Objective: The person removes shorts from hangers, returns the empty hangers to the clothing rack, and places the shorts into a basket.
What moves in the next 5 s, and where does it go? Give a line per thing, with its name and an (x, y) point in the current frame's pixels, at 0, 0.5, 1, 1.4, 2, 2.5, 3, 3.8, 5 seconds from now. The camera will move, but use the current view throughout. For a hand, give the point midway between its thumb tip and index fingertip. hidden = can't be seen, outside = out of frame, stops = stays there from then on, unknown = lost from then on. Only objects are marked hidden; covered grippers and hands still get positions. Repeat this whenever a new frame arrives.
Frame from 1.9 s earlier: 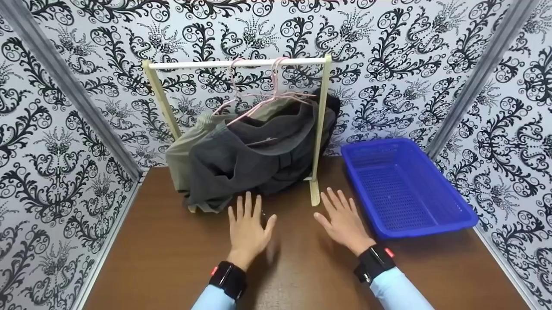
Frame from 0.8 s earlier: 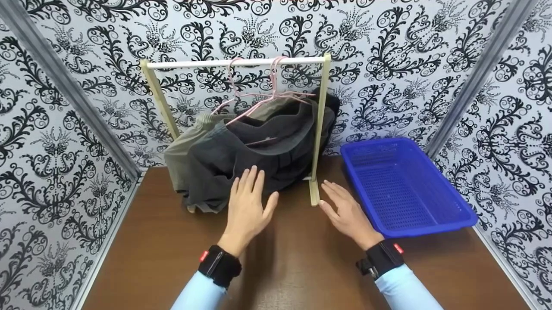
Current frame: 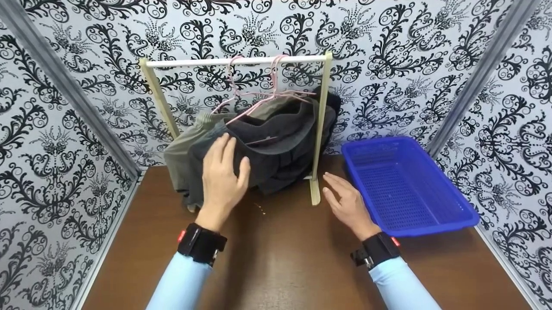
dark gray shorts: (255, 155) (255, 155) (255, 155) (254, 156) (256, 153) (255, 151) (254, 149) (251, 148) (250, 166)
pink clothes hanger: (274, 96) (274, 96) (274, 96) (274, 96) (274, 95) (270, 93) (266, 91) (263, 91) (246, 117)
left hand: (241, 149) (226, 136) (219, 133) (220, 134) (216, 132) (211, 130) (208, 131) (205, 129) (193, 173)

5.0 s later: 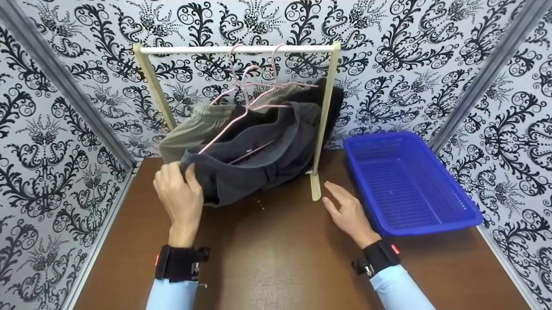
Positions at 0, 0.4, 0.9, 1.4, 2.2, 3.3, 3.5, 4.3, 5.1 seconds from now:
dark gray shorts: (252, 164) (251, 175) (253, 191) (260, 195) (265, 194) (270, 195) (270, 195) (284, 201) (291, 207)
pink clothes hanger: (248, 110) (251, 129) (259, 156) (280, 172) (298, 180) (303, 181) (303, 182) (310, 176) (311, 161)
left hand: (191, 168) (191, 183) (193, 198) (211, 203) (226, 202) (230, 206) (230, 208) (233, 200) (239, 184)
right hand: (327, 194) (324, 202) (329, 200) (335, 194) (336, 188) (343, 186) (344, 186) (352, 181) (357, 177)

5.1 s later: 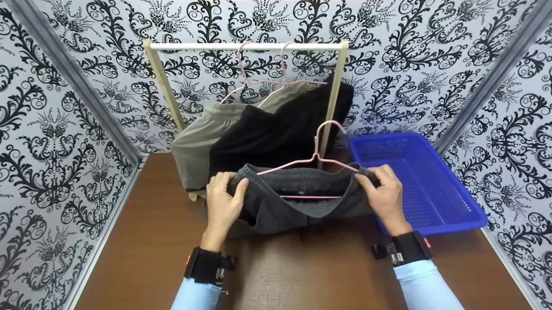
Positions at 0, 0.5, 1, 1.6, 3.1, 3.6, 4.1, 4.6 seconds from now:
dark gray shorts: (295, 204) (292, 212) (290, 211) (288, 210) (286, 216) (284, 216) stops
pink clothes hanger: (316, 158) (309, 165) (308, 167) (306, 166) (295, 178) stops
left hand: (245, 181) (242, 184) (239, 182) (238, 176) (238, 183) (231, 183) (229, 186) (222, 188)
right hand: (362, 176) (354, 187) (353, 189) (349, 194) (344, 200) stops

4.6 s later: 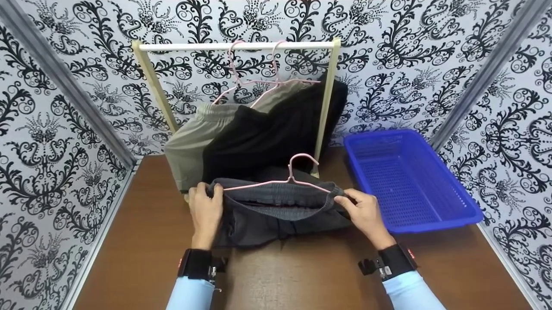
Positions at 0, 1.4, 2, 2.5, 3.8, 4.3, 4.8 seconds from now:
pink clothes hanger: (291, 180) (299, 176) stops
left hand: (217, 189) (206, 188) (208, 188) (207, 187) (217, 201) (223, 205) (217, 202)

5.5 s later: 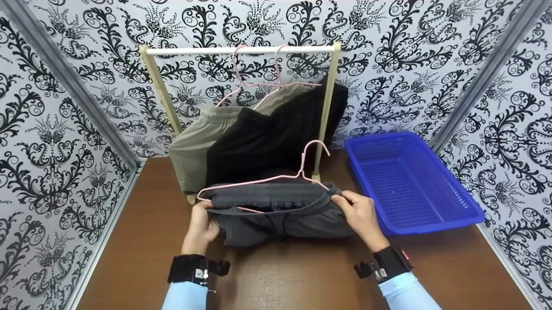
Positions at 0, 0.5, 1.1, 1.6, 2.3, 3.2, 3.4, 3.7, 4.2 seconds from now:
pink clothes hanger: (301, 176) (303, 175) (308, 169) (303, 171) (298, 176) (290, 183) (289, 182) stops
left hand: (220, 203) (227, 205) (230, 201) (238, 201) (264, 180) (275, 191) (273, 190) stops
right hand: (339, 204) (339, 202) (341, 202) (337, 201) (333, 202) (327, 202) (328, 198) (330, 195) (328, 193)

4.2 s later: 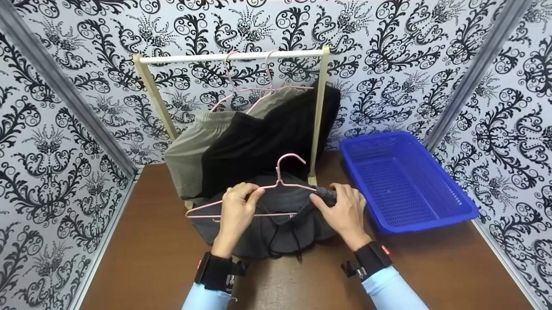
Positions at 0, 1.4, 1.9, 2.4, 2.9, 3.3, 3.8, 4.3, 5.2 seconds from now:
pink clothes hanger: (279, 183) (260, 185) (260, 182) (259, 178) (261, 178) (261, 180) (259, 176) (261, 177) (248, 174)
left hand: (264, 193) (246, 196) (246, 193) (245, 189) (247, 187) (246, 190) (246, 184) (245, 186) (234, 183)
right hand: (323, 194) (333, 195) (333, 196) (334, 194) (336, 196) (334, 196) (331, 192) (327, 195) (337, 195)

